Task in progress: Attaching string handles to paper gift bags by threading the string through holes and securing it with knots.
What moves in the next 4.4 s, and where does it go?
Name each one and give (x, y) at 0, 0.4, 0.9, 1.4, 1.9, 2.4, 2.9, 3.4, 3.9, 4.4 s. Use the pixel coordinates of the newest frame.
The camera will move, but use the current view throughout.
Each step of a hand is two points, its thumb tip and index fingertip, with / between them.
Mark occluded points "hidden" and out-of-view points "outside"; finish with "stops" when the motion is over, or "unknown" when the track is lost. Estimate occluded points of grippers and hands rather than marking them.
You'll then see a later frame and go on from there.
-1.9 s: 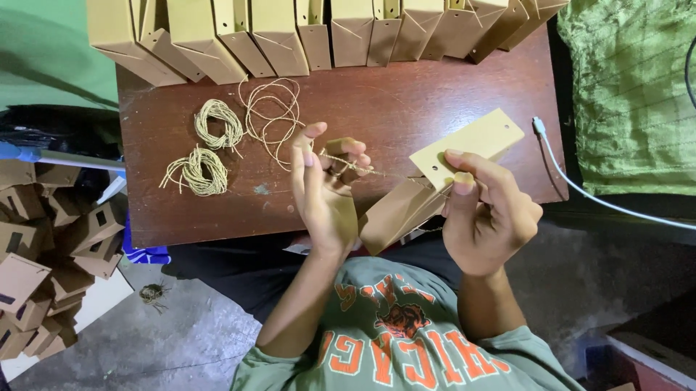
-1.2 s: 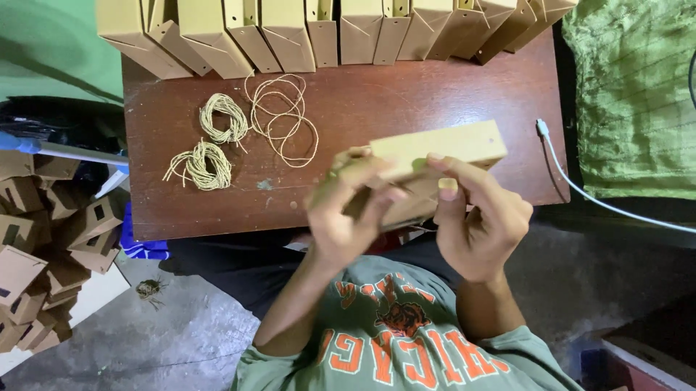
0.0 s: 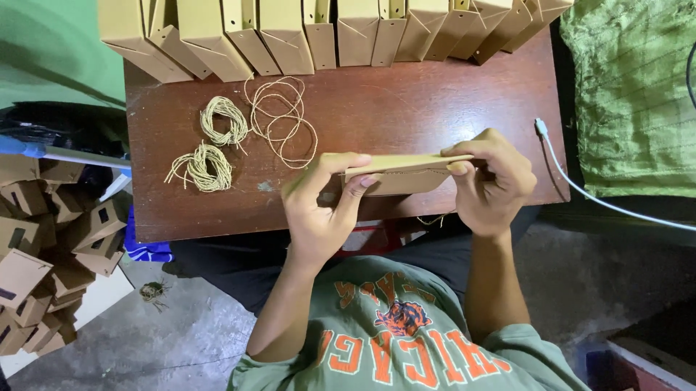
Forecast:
brown paper gift bag: (402, 174) (404, 176) (342, 152) (302, 138) (313, 141) (272, 148) (382, 175) (399, 180) (398, 186) (392, 183)
length of beige twine: (408, 172) (406, 176) (405, 161) (445, 172) (412, 173) (397, 172) (413, 189) (420, 192) (426, 195) (449, 187)
left hand: (379, 170)/(371, 163) (399, 206)/(397, 150) (324, 136)/(318, 125) (247, 126)/(248, 121) (271, 132)/(278, 136) (211, 142)/(219, 163) (359, 165)/(358, 161) (383, 166)/(384, 162) (394, 179)/(394, 172) (423, 225)/(434, 214)
right hand: (451, 159)/(444, 152) (454, 155)/(445, 156) (483, 193)/(485, 195) (667, 244)/(675, 235) (550, 174)/(562, 147) (562, 160)/(563, 157) (494, 173)/(496, 189) (476, 164)/(472, 179) (462, 162)/(459, 180) (453, 211)/(451, 176)

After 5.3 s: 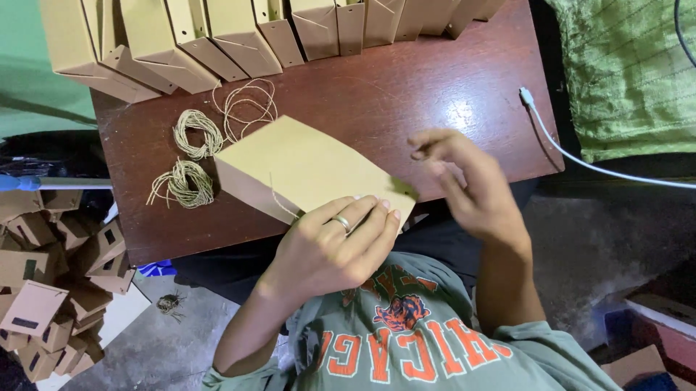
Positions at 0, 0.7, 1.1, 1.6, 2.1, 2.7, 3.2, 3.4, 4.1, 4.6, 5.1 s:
brown paper gift bag: (310, 176) (315, 189) (321, 190) (343, 202) (346, 196) (345, 192) (347, 191) (347, 193) (357, 196) stops
length of beige twine: (281, 201) (483, 177) (406, 167) (405, 164) (409, 165) (406, 161) (405, 162) (406, 165) (402, 174) stops
left hand: (387, 216)/(390, 212) (375, 229)/(378, 229) (381, 229)/(383, 230) (371, 240)/(353, 238) (388, 242)/(358, 225) (397, 234)/(358, 206) (400, 235)/(367, 224) (397, 236)/(366, 234) (395, 244)/(371, 243) (404, 276)/(377, 246) (385, 260)/(379, 252)
right hand: (430, 159)/(426, 168) (680, 165)/(691, 136) (399, 237)/(406, 224) (404, 229)/(409, 232) (410, 233)/(412, 235) (420, 244)/(419, 251) (424, 242)/(422, 241) (417, 243)/(414, 242) (406, 244)/(411, 247) (400, 249)/(402, 257) (402, 248)/(397, 251)

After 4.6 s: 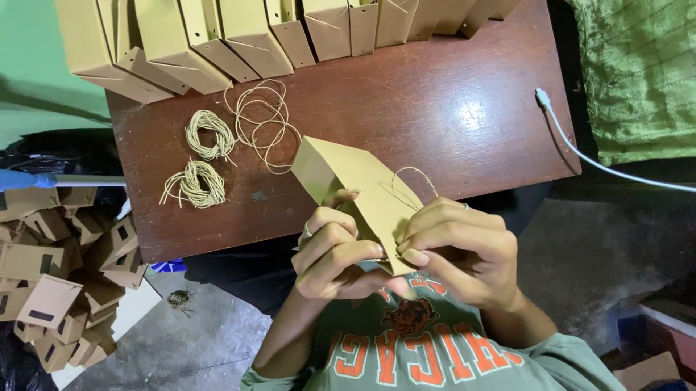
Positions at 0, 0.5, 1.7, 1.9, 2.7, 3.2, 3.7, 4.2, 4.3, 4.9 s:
brown paper gift bag: (364, 199) (364, 195) (408, 204) (412, 202) (412, 200) (421, 198) (447, 181) (452, 179) (453, 176) (441, 178)
length of beige twine: (411, 176) (409, 175) (374, 194) (376, 192) (382, 192) (372, 189) (359, 185) (350, 182) (346, 182) (326, 206)
left hand: (412, 280)/(386, 248) (393, 263)/(387, 254) (371, 238)/(352, 226) (376, 244)/(357, 228) (362, 220)/(349, 227) (364, 230)/(352, 234) (304, 203)/(304, 215) (293, 204)/(287, 222) (293, 212)/(279, 221) (268, 217)/(238, 233)
right hand: (408, 252)/(410, 260) (410, 250)/(405, 253) (449, 225)/(447, 207) (455, 223)/(456, 208) (464, 209)/(465, 197) (465, 230)/(481, 175) (497, 192)/(513, 169) (496, 182)/(518, 159) (496, 182)/(519, 158) (483, 179)/(505, 158)

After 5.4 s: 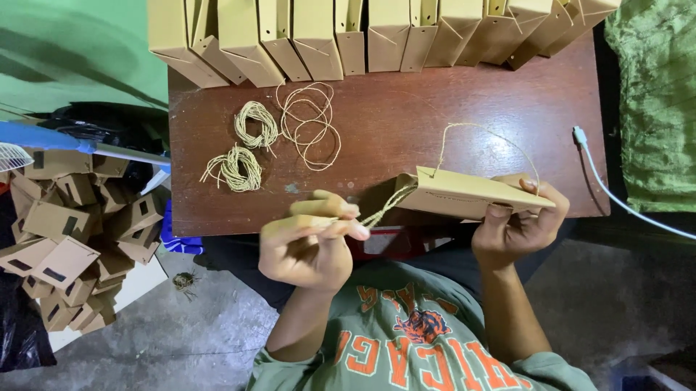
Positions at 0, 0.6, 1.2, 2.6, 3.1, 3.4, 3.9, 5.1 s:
length of beige twine: (383, 209) (390, 210) (392, 211) (339, 183) (340, 181) (332, 181) (330, 180) (344, 186)
left hand: (336, 219)/(323, 226) (358, 231)/(339, 231) (383, 240)/(356, 234) (220, 174)/(224, 183) (216, 177)/(190, 174) (215, 183)/(200, 179) (206, 179)/(181, 171) (227, 163)/(229, 164)
right hand: (501, 201)/(528, 184) (503, 207)/(528, 187) (504, 203)/(530, 186) (498, 175)/(527, 169) (510, 174)/(534, 162) (509, 172)/(533, 157) (512, 179)/(538, 162) (523, 197)/(526, 164)

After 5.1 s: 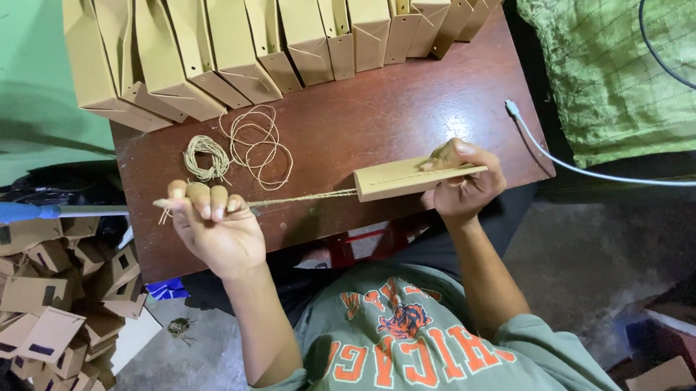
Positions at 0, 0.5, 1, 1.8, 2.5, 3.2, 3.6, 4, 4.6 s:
brown paper gift bag: (413, 178) (415, 182) (414, 189) (417, 187) (414, 182) (403, 191) (399, 193) (397, 193) (400, 203)
length of beige twine: (299, 199) (316, 215) (295, 219) (334, 198) (342, 188) (303, 220) (304, 223) (313, 226) (294, 193)
left hand: (173, 200)/(177, 200) (270, 222)/(269, 232) (210, 217)/(218, 219) (321, 204)/(304, 226) (372, 219)/(374, 217) (360, 190)/(351, 187) (338, 189)/(342, 195) (348, 194)/(342, 204) (356, 220)/(337, 217)
right hand: (459, 180)/(459, 147) (461, 164)/(453, 162) (457, 167)/(451, 170) (463, 164)/(457, 166) (472, 160)/(463, 160) (453, 174)/(446, 172) (449, 174)/(444, 167) (436, 197)/(431, 177) (423, 218)/(421, 210)

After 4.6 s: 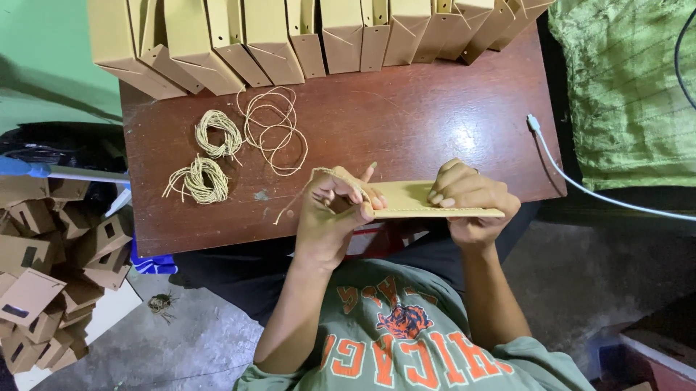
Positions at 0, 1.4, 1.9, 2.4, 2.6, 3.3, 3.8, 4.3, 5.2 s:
brown paper gift bag: (424, 200) (412, 198) (420, 199) (403, 207) (396, 205) (406, 225) (409, 227) (412, 242) (379, 246)
length of beige twine: (315, 179) (409, 159) (420, 158) (404, 165) (405, 162) (374, 231) (375, 237) (379, 240) (384, 236)
left hand: (378, 213)/(356, 209) (369, 206)/(358, 211) (376, 206)/(364, 214) (358, 211)/(348, 223) (356, 219)/(352, 226) (368, 237)/(367, 243) (370, 246)/(369, 252) (374, 264)/(373, 266) (368, 252)/(361, 252)

